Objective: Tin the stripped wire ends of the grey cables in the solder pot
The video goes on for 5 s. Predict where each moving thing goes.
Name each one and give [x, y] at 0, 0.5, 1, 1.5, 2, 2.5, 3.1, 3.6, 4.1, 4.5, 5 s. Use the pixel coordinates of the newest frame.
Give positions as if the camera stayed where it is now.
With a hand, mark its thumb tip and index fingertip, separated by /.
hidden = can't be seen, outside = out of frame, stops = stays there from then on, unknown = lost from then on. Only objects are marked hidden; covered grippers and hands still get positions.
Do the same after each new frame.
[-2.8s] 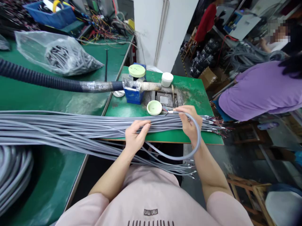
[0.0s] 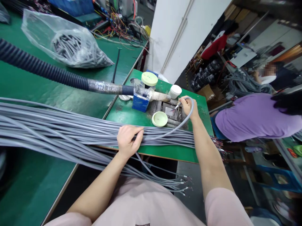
grey cable with stripped wire ends: [187, 118] [187, 120] [203, 172] [184, 182] [182, 193] [181, 192] [177, 189] [175, 186] [174, 182] [173, 181] [173, 180]
left hand: [142, 131]/[144, 130] [142, 131]/[144, 130] [150, 137]/[152, 136] [177, 152]/[174, 160] [182, 160]/[179, 167] [181, 159]/[180, 167] [176, 160]/[181, 167] [175, 160]/[181, 167] [174, 158]/[168, 156] [170, 154]/[167, 157] [172, 155]/[169, 157]
right hand: [181, 99]/[179, 101] [179, 100]/[177, 103] [188, 139]/[183, 134] [180, 171]/[176, 165] [174, 175]/[172, 185] [172, 176]/[171, 186] [170, 180]/[173, 192] [169, 179]/[171, 190] [168, 178]/[171, 189] [167, 177]/[171, 189] [168, 177]/[169, 187]

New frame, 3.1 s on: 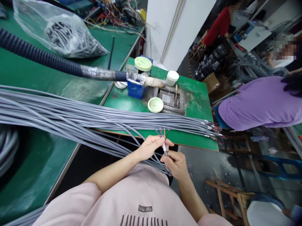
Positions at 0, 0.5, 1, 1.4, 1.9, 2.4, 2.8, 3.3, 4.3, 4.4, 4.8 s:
grey cable with stripped wire ends: [168, 163] [166, 161] [165, 158] [165, 158] [165, 156] [184, 169] hidden hidden hidden hidden hidden
grey cable with stripped wire ends: hidden hidden hidden hidden hidden hidden [160, 153] [179, 139] [173, 151] stops
left hand: [166, 137]/[173, 145] [165, 137]/[173, 146] [164, 136]/[160, 136] [162, 133]/[159, 136] [164, 134]/[161, 137] [159, 127]/[159, 126] [167, 128]/[164, 126] [168, 139]/[164, 136] [174, 136]/[170, 133] [174, 136]/[170, 133] [175, 135]/[173, 132]
right hand: [162, 156]/[165, 167] [162, 156]/[164, 166] [161, 156]/[164, 165] [160, 155]/[164, 165] [161, 155]/[162, 164] [193, 166]/[195, 179] [169, 165]/[166, 166] [202, 141]/[191, 134] [169, 152]/[161, 154] stops

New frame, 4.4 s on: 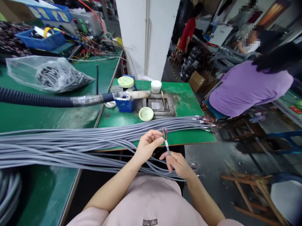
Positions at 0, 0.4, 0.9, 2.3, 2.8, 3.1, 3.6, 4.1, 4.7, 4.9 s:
grey cable with stripped wire ends: [169, 153] [168, 152] [167, 152] [174, 156] [169, 162] [164, 162] [175, 138] [169, 136] [174, 127] [175, 125]
left hand: [164, 139]/[162, 137] [166, 137]/[164, 135] [169, 137]/[164, 135] [169, 140]/[167, 142] [164, 141]/[162, 145] [161, 140]/[160, 143] [147, 132]/[146, 134] stops
right hand: [166, 156]/[160, 160] [165, 155]/[159, 159] [165, 155]/[159, 159] [169, 140]/[164, 139] [168, 141]/[164, 142] [165, 139]/[162, 143] [158, 110]/[162, 116] [146, 112]/[148, 113] [157, 102]/[159, 104] [162, 102]/[164, 105]

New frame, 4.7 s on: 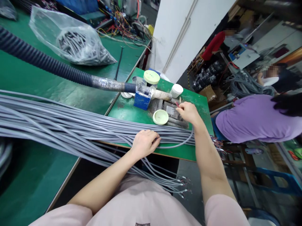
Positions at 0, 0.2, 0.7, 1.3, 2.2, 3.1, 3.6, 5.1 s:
grey cable with stripped wire ends: [186, 140] [185, 137] [183, 137] [183, 136] [188, 163] [182, 158] [182, 182] [172, 176]
left hand: [160, 138]/[158, 140] [160, 138]/[158, 140] [160, 138]/[158, 140] [160, 138]/[158, 140] [165, 140]/[164, 141] [182, 154]/[182, 148] [188, 170]/[186, 170] [170, 152]/[171, 152]
right hand: [176, 108]/[177, 111] [179, 109]/[180, 112] [176, 110]/[177, 111] [177, 110]/[177, 111] [185, 138]/[183, 141] [181, 158]/[180, 143] [185, 153]/[183, 155] [183, 150]/[178, 150]

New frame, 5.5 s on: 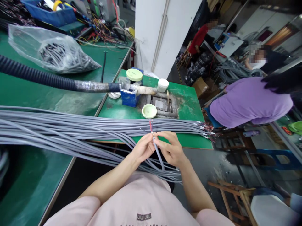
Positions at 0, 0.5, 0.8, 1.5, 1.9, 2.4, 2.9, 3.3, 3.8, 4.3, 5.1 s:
grey cable with stripped wire ends: [160, 158] [188, 143] [179, 129] [169, 121] [168, 121] [174, 108] [172, 108] [171, 108] [180, 140] [174, 155] [172, 151]
left hand: [153, 134]/[156, 136] [137, 124]/[139, 124] [132, 121]/[134, 122] [134, 122]/[136, 122] [134, 122]/[136, 123] [134, 122]/[135, 123] [134, 122]/[135, 123] [134, 121]/[135, 123] [139, 124]/[141, 124] [167, 139]/[169, 140] [170, 141]/[169, 142]
right hand: [162, 146]/[153, 141] [178, 119]/[172, 116] [166, 105]/[162, 106] [151, 102]/[150, 105] [150, 102]/[149, 105] [169, 90]/[166, 93] [167, 93]/[165, 96] [165, 93]/[164, 97] [170, 120]/[165, 114] [174, 146]/[169, 139] [170, 149]/[165, 153]

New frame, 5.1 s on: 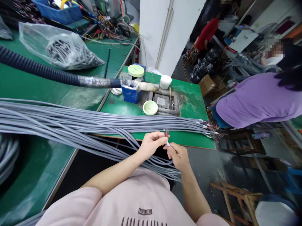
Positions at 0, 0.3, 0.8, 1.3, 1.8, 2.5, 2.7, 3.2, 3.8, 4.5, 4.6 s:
grey cable with stripped wire ends: [170, 149] [169, 148] [167, 147] [166, 147] [182, 155] hidden hidden hidden hidden hidden hidden
grey cable with stripped wire ends: hidden hidden hidden hidden hidden [154, 156] [173, 137] [157, 153] [163, 155] [162, 147] [163, 147]
left hand: [168, 138]/[168, 140] [167, 137]/[163, 141] [166, 136]/[162, 139] [162, 134]/[160, 138] [161, 138]/[160, 138] [161, 131]/[161, 132] [161, 139]/[161, 141] [163, 136]/[163, 136] [163, 139]/[162, 142] [160, 131]/[160, 130] [159, 132]/[158, 132]
right hand: [169, 146]/[163, 150] [168, 147]/[162, 150] [166, 146]/[161, 150] [164, 146]/[159, 148] [182, 150]/[178, 155] [172, 142]/[166, 140] [199, 133]/[192, 128] [159, 159]/[154, 160] [160, 156]/[155, 157] [161, 150]/[156, 152] [162, 150]/[157, 152]

